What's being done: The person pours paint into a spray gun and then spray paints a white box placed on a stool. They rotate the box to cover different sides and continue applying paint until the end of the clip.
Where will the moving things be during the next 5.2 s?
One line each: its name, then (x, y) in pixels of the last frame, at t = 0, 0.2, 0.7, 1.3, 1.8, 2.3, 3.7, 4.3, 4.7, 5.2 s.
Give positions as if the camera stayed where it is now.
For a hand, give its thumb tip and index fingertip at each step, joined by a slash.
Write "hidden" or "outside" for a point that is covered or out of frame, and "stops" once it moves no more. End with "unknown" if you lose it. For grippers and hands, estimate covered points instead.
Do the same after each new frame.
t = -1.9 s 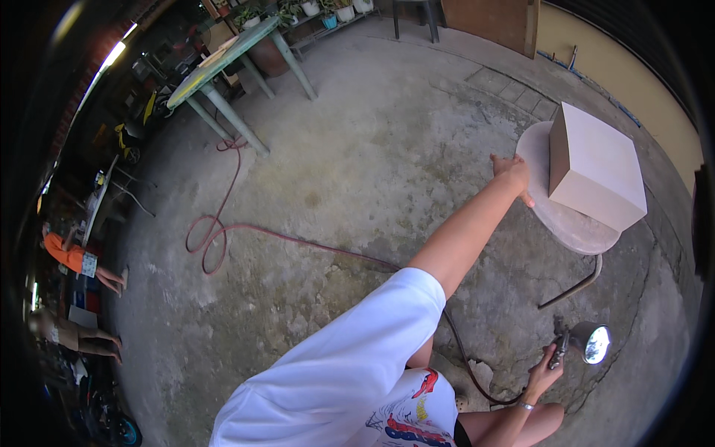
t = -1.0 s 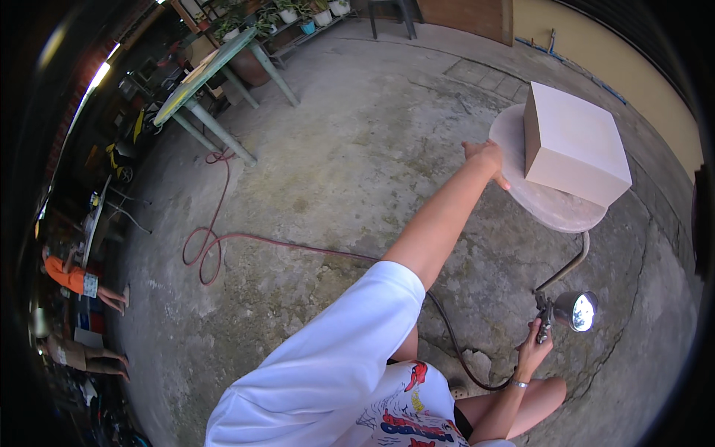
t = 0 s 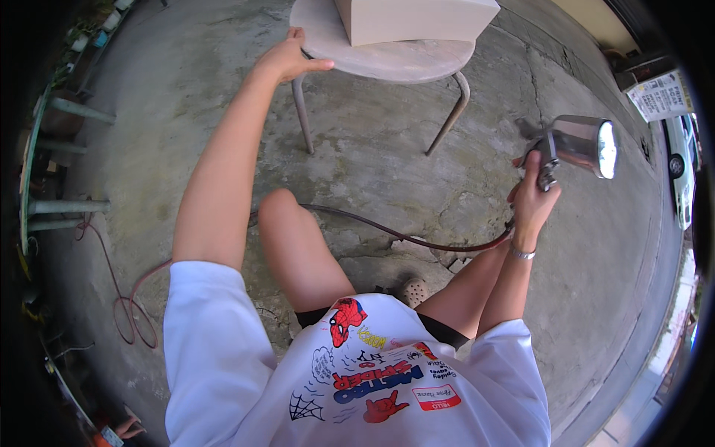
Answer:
metal spray gun with paint cup: (564, 148) (600, 136) (546, 96) (411, 74) (522, 80) (559, 95) (572, 99) (419, 75) (503, 67) (558, 87)
white box: (413, 16) (416, 31) stops
left hand: (334, 68)/(298, 28) (338, 67)/(300, 28) (297, 138)/(296, 151) (294, 131)/(295, 145) (308, 132)/(305, 149) (296, 135)/(299, 152) (299, 134)/(298, 148) (300, 129)/(300, 143) stops
right hand: (536, 150)/(522, 160) (580, 126)/(564, 134) (512, 97)/(503, 111) (371, 110)/(383, 119) (488, 86)/(485, 98) (525, 87)/(515, 99) (536, 83)/(526, 95) (371, 114)/(382, 121) (463, 79)/(463, 91) (522, 81)/(511, 94)

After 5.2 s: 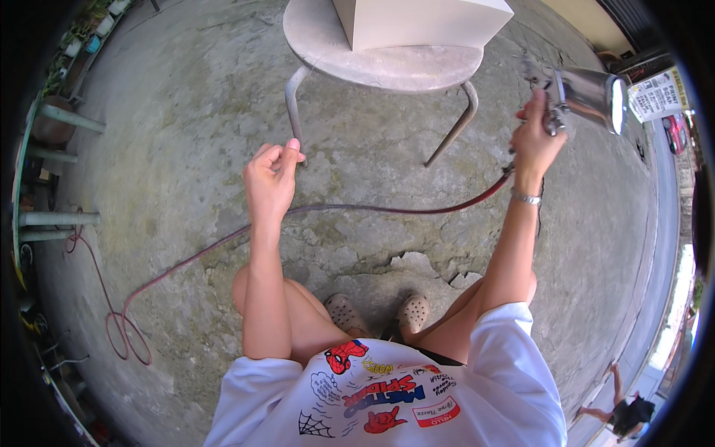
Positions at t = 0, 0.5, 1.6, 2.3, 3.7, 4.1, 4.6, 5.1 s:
metal spray gun with paint cup: (570, 96) (428, 77) (494, 64) (568, 87) (605, 98) (518, 60) (517, 69) (574, 97)
left hand: (296, 141)/(298, 158) (299, 138)/(300, 155) (302, 137)/(303, 153) (299, 134)/(302, 151) (307, 138)/(307, 155) (313, 135)/(313, 151) (308, 135)/(310, 151) (307, 138)/(307, 155)
right hand: (533, 90)/(520, 102) (371, 121)/(382, 126) (440, 87)/(439, 91) (509, 70)/(497, 88) (571, 78)/(557, 91) (463, 75)/(455, 86) (468, 84)/(464, 97) (539, 88)/(522, 101)

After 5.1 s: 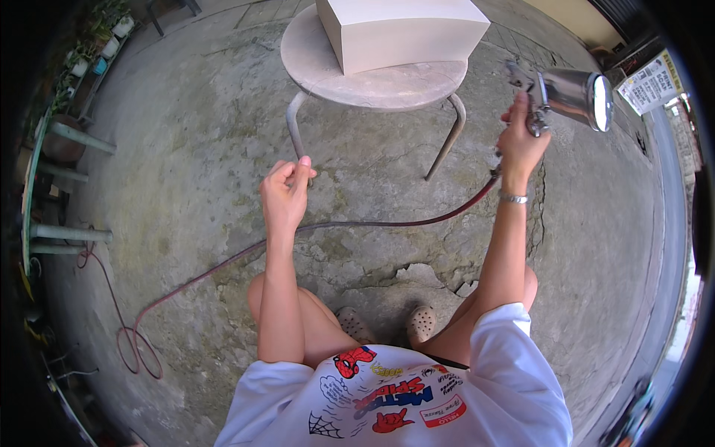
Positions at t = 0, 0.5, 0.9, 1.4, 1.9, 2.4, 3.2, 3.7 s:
metal spray gun with paint cup: (554, 96) (403, 90) (570, 86) (478, 67) (498, 75) (535, 107) (466, 93) (522, 101)
right hand: (519, 92)/(505, 107) (351, 137)/(367, 135) (532, 79)/(524, 96) (427, 93)/(427, 102) (456, 92)/(457, 107) (498, 109)/(490, 124) (426, 116)/(432, 131) (484, 109)/(477, 124)

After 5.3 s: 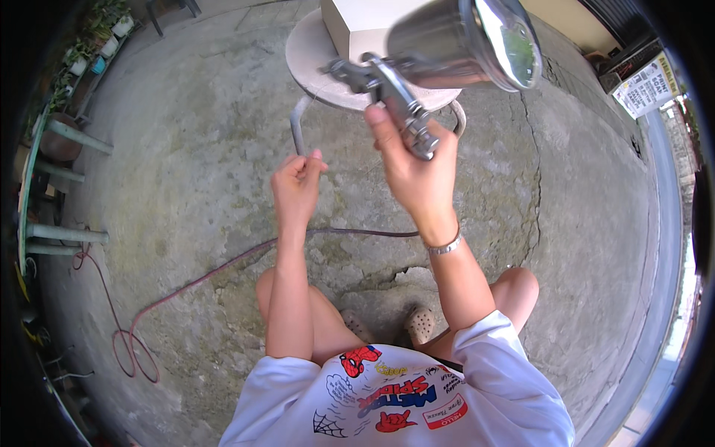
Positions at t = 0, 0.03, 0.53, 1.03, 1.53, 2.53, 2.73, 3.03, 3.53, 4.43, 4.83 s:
metal spray gun with paint cup: (422, 72) (433, 66) (554, 69) (570, 147) (546, 178) (542, 172) (531, 165) (533, 166) (548, 169) (569, 193) (553, 182)
round stool with metal legs: (352, 87) (352, 87) (352, 87) (352, 87) (379, 83) (355, 82) (334, 83) (342, 84) (361, 100) (392, 98) (391, 100)
white box: (371, 22) (371, 22) (371, 22) (371, 22) (402, 24) (350, 16) (327, 18) (333, 22) (364, 32) (407, 29) (407, 36)
left hand: (318, 152)/(319, 166) (318, 152)/(319, 166) (314, 149)/(316, 165) (263, 78)/(259, 84) (279, 47)/(288, 47) (299, 95)/(274, 115) (240, 64)/(235, 75) (254, 52)/(255, 62) (264, 86)/(276, 93) (303, 85)/(313, 97) (302, 86)/(313, 97)
right hand: (371, 114)/(378, 118) (379, 107)/(384, 112) (513, 68)/(507, 91) (542, 146)/(528, 149) (521, 185)/(509, 190) (518, 178)/(507, 190) (508, 175)/(497, 188) (508, 174)/(497, 186) (520, 176)/(510, 184) (539, 196)/(524, 207) (520, 196)/(506, 208)

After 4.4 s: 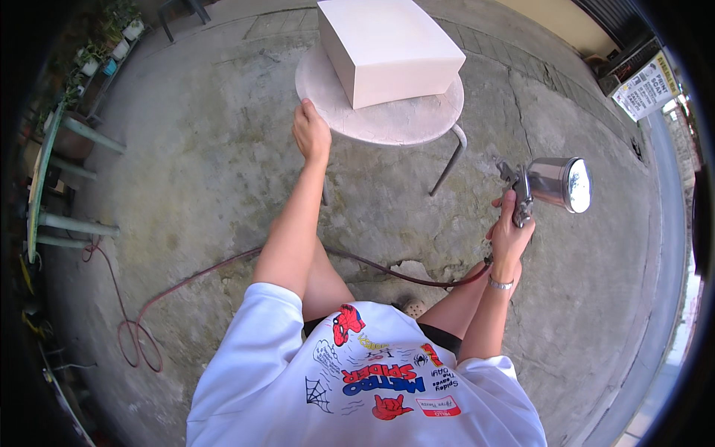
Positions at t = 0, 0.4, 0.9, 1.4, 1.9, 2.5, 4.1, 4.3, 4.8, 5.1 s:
metal spray gun with paint cup: (538, 186) (519, 175) (530, 177) (550, 146) (439, 139) (507, 125) (542, 126) (515, 129) (426, 154) (428, 161)
white box: (390, 49) (389, 56) (392, 62) (393, 74) stops
left hand: (304, 100)/(313, 109) (303, 100)/(313, 110) (302, 102)/(312, 107) (290, 113)/(307, 116) (280, 125)/(299, 130) (285, 120)/(304, 127) (306, 123)/(313, 135) (305, 123)/(313, 135) (338, 163)/(329, 150) (416, 221)/(423, 205)
right hand: (508, 189)/(497, 201) (488, 189)/(478, 201) (495, 185)/(485, 194) (522, 147)/(511, 162) (400, 166)/(406, 180) (477, 131)/(473, 148) (505, 126)/(498, 141) (486, 136)/(477, 148) (393, 197)/(403, 191) (396, 218)/(399, 198)

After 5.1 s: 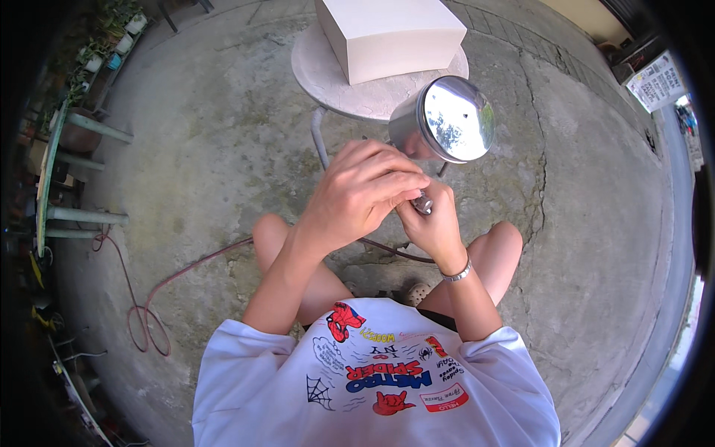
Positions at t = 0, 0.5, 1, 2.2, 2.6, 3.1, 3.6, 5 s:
metal spray gun with paint cup: (430, 136) (532, 114) (492, 99) (563, 102) (465, 88) (450, 78) (525, 74) (410, 67)
round stool with metal legs: (374, 89) (374, 89) (368, 89) (374, 86) (368, 87) (362, 88) (376, 85) (344, 94)
white box: (390, 35) (390, 35) (390, 35) (390, 35) (390, 35) (374, 36) (387, 37) (351, 31)
left hand: (414, 199)/(421, 182) (290, 99)/(306, 102) (307, 104)/(318, 118) stops
right hand: (396, 196)/(399, 175) (496, 131)/(489, 143) (459, 116)/(454, 125) (528, 92)/(517, 106) (421, 112)/(420, 117) (400, 105)/(408, 105) (487, 78)/(483, 94) (363, 106)/(372, 106)

